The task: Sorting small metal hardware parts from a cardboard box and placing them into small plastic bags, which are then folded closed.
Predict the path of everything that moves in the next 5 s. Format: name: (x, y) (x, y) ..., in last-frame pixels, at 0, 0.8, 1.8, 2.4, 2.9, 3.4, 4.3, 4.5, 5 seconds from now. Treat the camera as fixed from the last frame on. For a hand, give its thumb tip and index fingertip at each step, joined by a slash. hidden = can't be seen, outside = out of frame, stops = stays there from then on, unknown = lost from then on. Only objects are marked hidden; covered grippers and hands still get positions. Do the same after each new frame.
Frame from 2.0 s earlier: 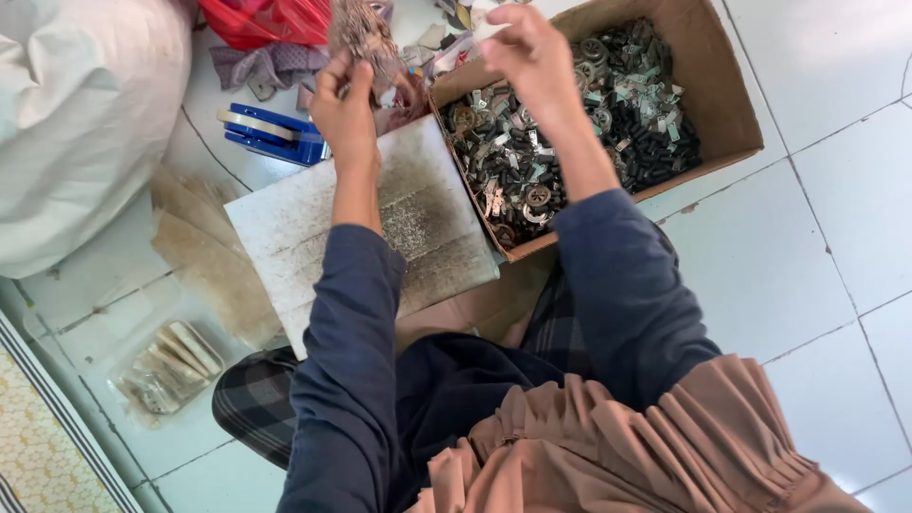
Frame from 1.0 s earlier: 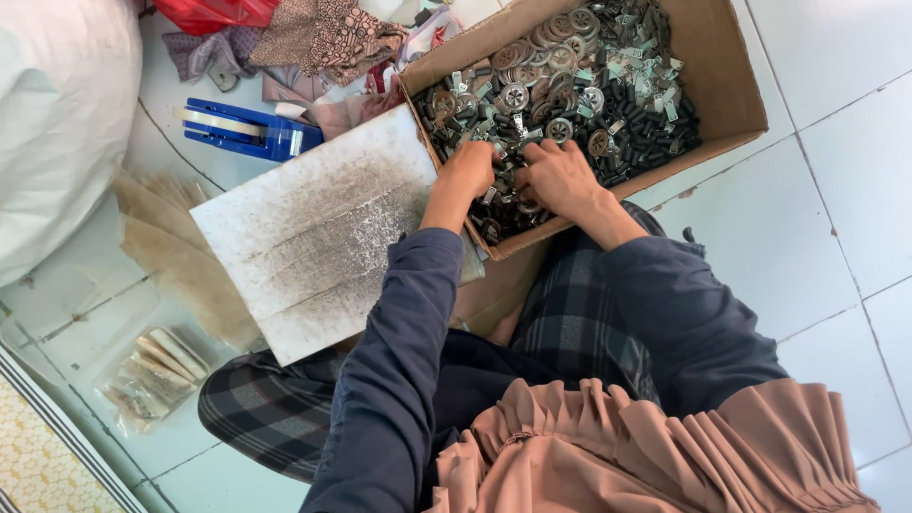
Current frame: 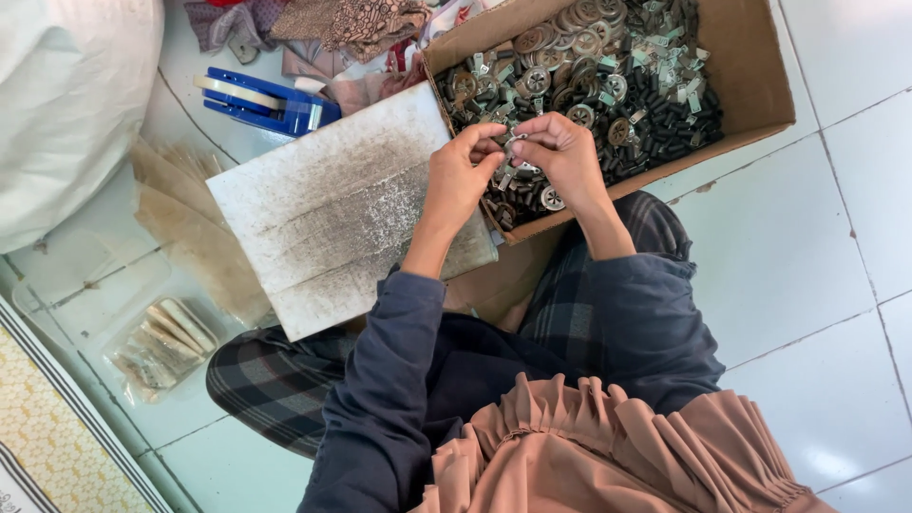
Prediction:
tapered silver metal plate: (509, 145) (359, 210) (344, 219) stops
tapered silver metal plate: hidden hidden hidden (378, 196) (367, 200) (362, 212) stops
left hand: (498, 154)/(502, 125) (376, 206)/(354, 174) (513, 160)/(511, 153) (373, 223)/(366, 213) (369, 217)/(362, 213) (490, 142)/(484, 132) (495, 136)/(491, 134) (488, 134)/(483, 134) (503, 175)/(503, 189)
right hand: (512, 149)/(515, 129) (420, 159)/(415, 148) (537, 151)/(530, 148) (378, 193)/(373, 188) (369, 186)/(359, 173) (492, 135)/(486, 130) (538, 117)/(537, 113) (516, 130)/(520, 119) (508, 152)/(509, 151)

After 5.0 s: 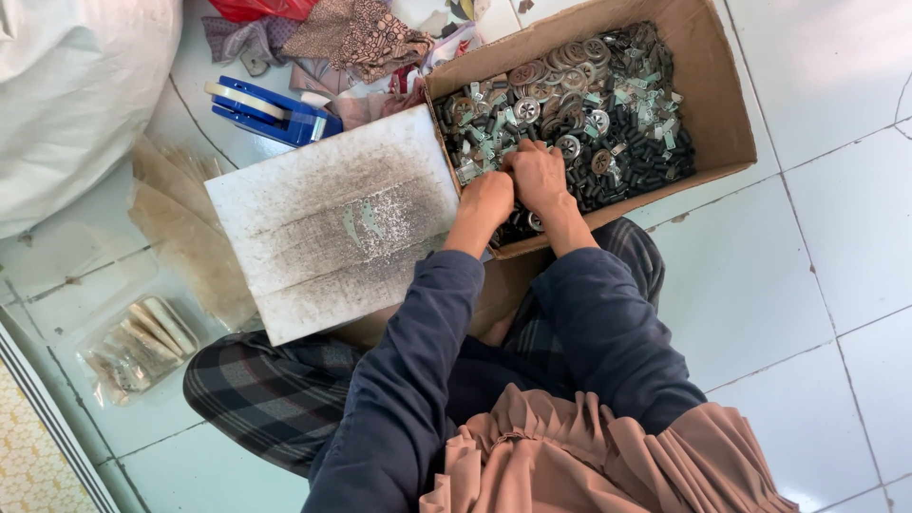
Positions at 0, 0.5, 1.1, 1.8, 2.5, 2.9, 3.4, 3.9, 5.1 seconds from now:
tapered silver metal plate: hidden (447, 192) (393, 208) stops
tapered silver metal plate: hidden hidden hidden hidden hidden (512, 155) (419, 190) (400, 206) (398, 205)
left hand: (503, 194)/(501, 206) (409, 227)/(416, 217) (387, 222)/(383, 207) (489, 174)/(486, 181) (492, 173)/(492, 175) (507, 163)/(506, 157) (407, 204)/(400, 184) (395, 215)/(392, 199) (496, 153)/(498, 141)
right hand: (507, 173)/(509, 172) (459, 209)/(457, 199) (402, 218)/(402, 195) (497, 132)/(503, 129) (512, 145)/(513, 137) (515, 160)/(517, 148) (417, 195)/(408, 179) (413, 176)/(409, 167) (502, 181)/(503, 178)

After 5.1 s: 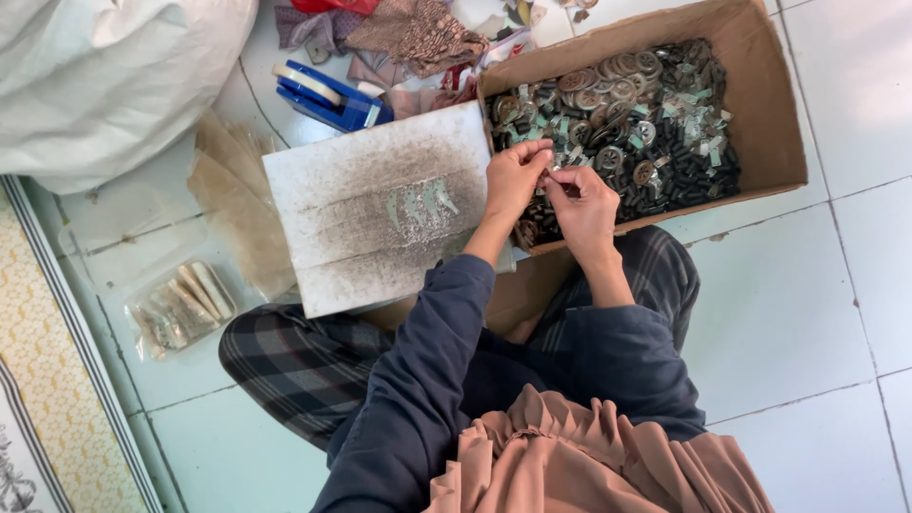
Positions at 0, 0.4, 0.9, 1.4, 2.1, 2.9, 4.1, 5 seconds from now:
tapered silver metal plate: (549, 167) (461, 188) (465, 197) (460, 191) stops
left hand: (547, 155)/(550, 143) (422, 184)/(427, 175) (463, 194)/(460, 188) (590, 181)/(592, 170) (567, 174)/(563, 148) (565, 171)/(577, 159) (599, 229)/(589, 153) (549, 160)/(551, 144)
right hand: (552, 180)/(554, 178) (464, 207)/(467, 208) (467, 215)/(466, 212) (623, 162)/(621, 151) (601, 148)/(605, 117) (636, 157)/(637, 148) (598, 219)/(613, 161) (602, 174)/(612, 160)

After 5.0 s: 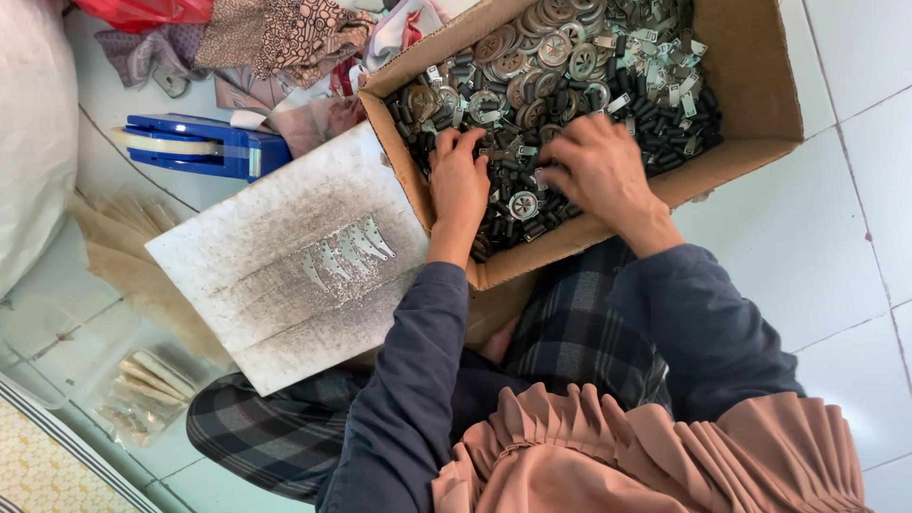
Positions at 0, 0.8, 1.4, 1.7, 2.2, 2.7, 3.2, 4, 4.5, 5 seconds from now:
left hand: (482, 156)/(479, 135) (471, 151)/(481, 133) (454, 146)/(466, 119) (466, 149)/(474, 124) (467, 148)/(476, 122) (467, 146)/(475, 122) (466, 150)/(474, 127) (514, 237)/(523, 218) (451, 282)/(465, 263) (363, 330)/(360, 321)
right hand: (540, 177)/(549, 157) (564, 159)/(567, 163) (535, 193)/(503, 189) (533, 194)/(518, 180) (538, 223)/(520, 207) (495, 248)/(475, 230) (510, 199)/(511, 197) (577, 187)/(580, 194) (518, 217)/(500, 214) (367, 330)/(342, 318)

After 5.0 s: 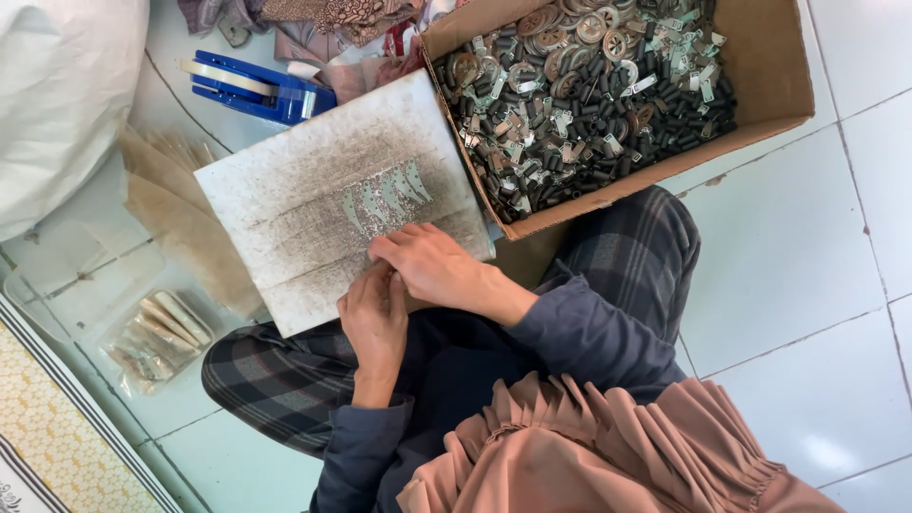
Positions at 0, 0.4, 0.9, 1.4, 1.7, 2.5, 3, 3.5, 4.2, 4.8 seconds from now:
left hand: (395, 275)/(393, 267) (380, 270)/(368, 270) (412, 195)/(415, 182) (474, 113)/(489, 102) (477, 111)/(493, 98) stops
right hand: (400, 274)/(379, 257) (378, 246)/(350, 232) (495, 167)/(501, 161) (538, 159)/(537, 161) (521, 148)/(524, 152) (544, 182)/(546, 185) (515, 180)/(502, 182) (494, 188)/(509, 183) (496, 177)/(506, 177) (501, 181)/(492, 186)

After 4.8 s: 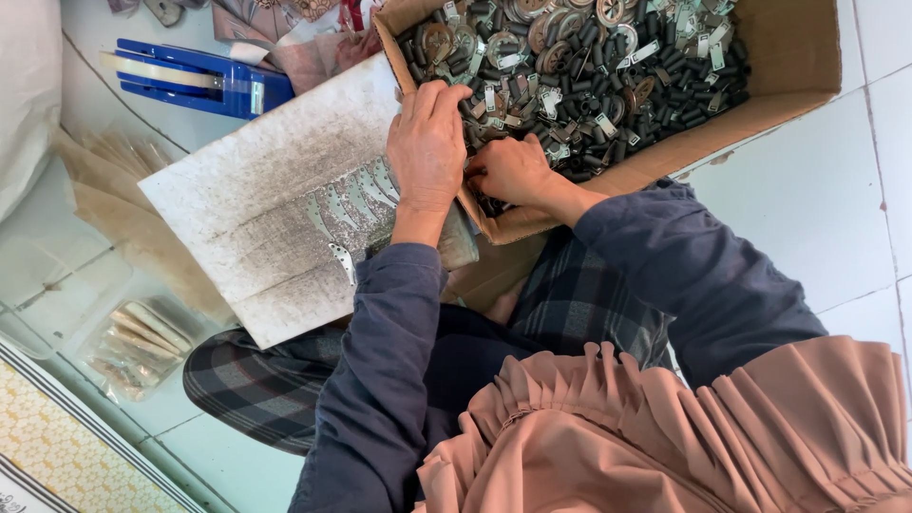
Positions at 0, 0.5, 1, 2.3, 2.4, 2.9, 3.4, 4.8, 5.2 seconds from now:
tapered silver metal plate: hidden hidden hidden (512, 164) (505, 170) (375, 249) (360, 259) (366, 250) (366, 250)
left hand: (447, 106)/(466, 94) (445, 106)/(463, 93) (449, 103)/(468, 91) (502, 152)/(505, 139) (492, 163)/(493, 149) (337, 275)/(334, 261) (348, 255)/(338, 247) (469, 139)/(480, 127) (469, 134)/(482, 114)
right hand: (478, 177)/(470, 181) (468, 175)/(462, 177) (468, 170)/(471, 177) (523, 173)/(518, 174) (516, 178)/(513, 179) (372, 260)/(377, 249) (363, 260)/(372, 249) (530, 152)/(536, 168) (487, 166)/(494, 179)

